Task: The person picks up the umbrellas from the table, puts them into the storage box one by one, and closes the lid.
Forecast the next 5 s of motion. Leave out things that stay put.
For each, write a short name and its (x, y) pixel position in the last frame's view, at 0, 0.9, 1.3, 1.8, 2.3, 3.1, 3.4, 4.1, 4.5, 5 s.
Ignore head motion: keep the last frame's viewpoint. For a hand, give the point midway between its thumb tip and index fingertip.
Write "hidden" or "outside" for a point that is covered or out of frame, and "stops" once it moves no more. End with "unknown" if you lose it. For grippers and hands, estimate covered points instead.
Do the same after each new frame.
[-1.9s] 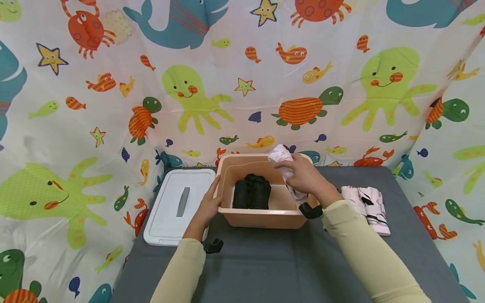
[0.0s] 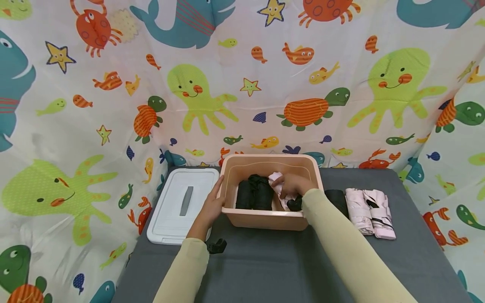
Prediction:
right hand: (278, 191) (276, 191) (278, 188) (278, 184) (284, 179) (307, 178) (315, 179) (331, 187) (332, 193) (333, 203)

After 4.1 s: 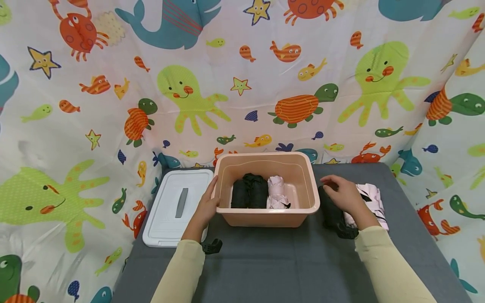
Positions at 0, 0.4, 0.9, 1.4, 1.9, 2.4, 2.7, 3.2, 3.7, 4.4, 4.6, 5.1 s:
black folded umbrella: (330, 208) (330, 208) (330, 208) (330, 208) (332, 204) (331, 205) (333, 205) (336, 210) (338, 204) (333, 195) (331, 193) (325, 189)
right hand: (323, 183) (325, 188) (327, 198) (324, 202) (320, 203) (322, 203) (325, 201) (330, 200) (331, 193) (328, 181) (327, 178) (322, 174)

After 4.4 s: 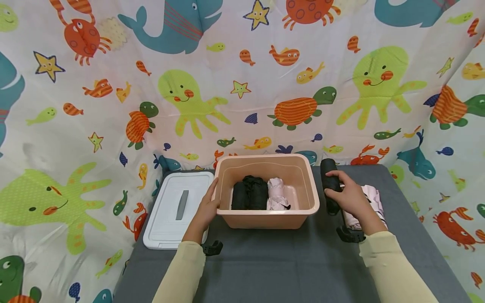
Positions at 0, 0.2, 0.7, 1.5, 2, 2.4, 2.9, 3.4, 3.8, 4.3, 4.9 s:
black folded umbrella: (331, 186) (330, 183) (325, 178) (309, 172) (297, 172) (293, 175) (289, 181) (286, 186) (287, 190) (289, 194) (293, 195)
right hand: (327, 181) (326, 179) (321, 174) (305, 169) (292, 171) (287, 174) (283, 180) (280, 183) (281, 185) (283, 184) (285, 180)

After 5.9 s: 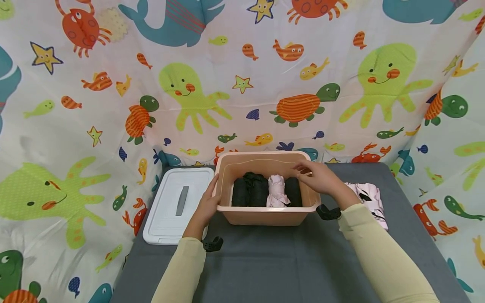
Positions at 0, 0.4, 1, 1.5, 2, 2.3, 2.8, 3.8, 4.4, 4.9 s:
right hand: (295, 172) (309, 170) (324, 175) (332, 183) (337, 189) (340, 194) (343, 200) (343, 201) (342, 203) (343, 208)

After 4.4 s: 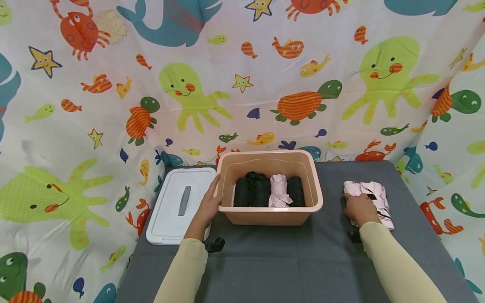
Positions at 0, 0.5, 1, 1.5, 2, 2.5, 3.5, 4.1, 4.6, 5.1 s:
pale pink rolled umbrella: (355, 204) (356, 207) (352, 211) (350, 208) (349, 202) (346, 193) (341, 179) (330, 170) (313, 170) (298, 171)
right hand: (346, 203) (346, 207) (342, 209) (341, 206) (340, 199) (338, 189) (335, 176) (325, 168) (308, 168) (294, 170)

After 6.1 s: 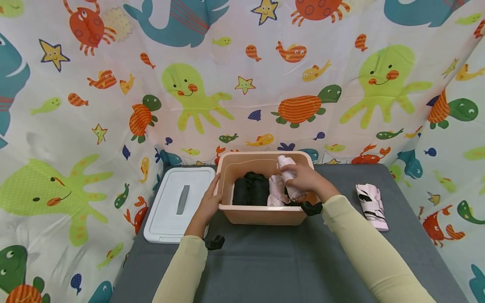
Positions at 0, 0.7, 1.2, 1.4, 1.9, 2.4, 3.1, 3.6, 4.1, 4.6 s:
pale pink rolled umbrella: (292, 178) (290, 184) (289, 188) stops
right hand: (284, 176) (283, 181) (285, 176) (287, 176) (290, 178) (294, 175) (313, 176) (327, 180) (335, 187) (344, 194)

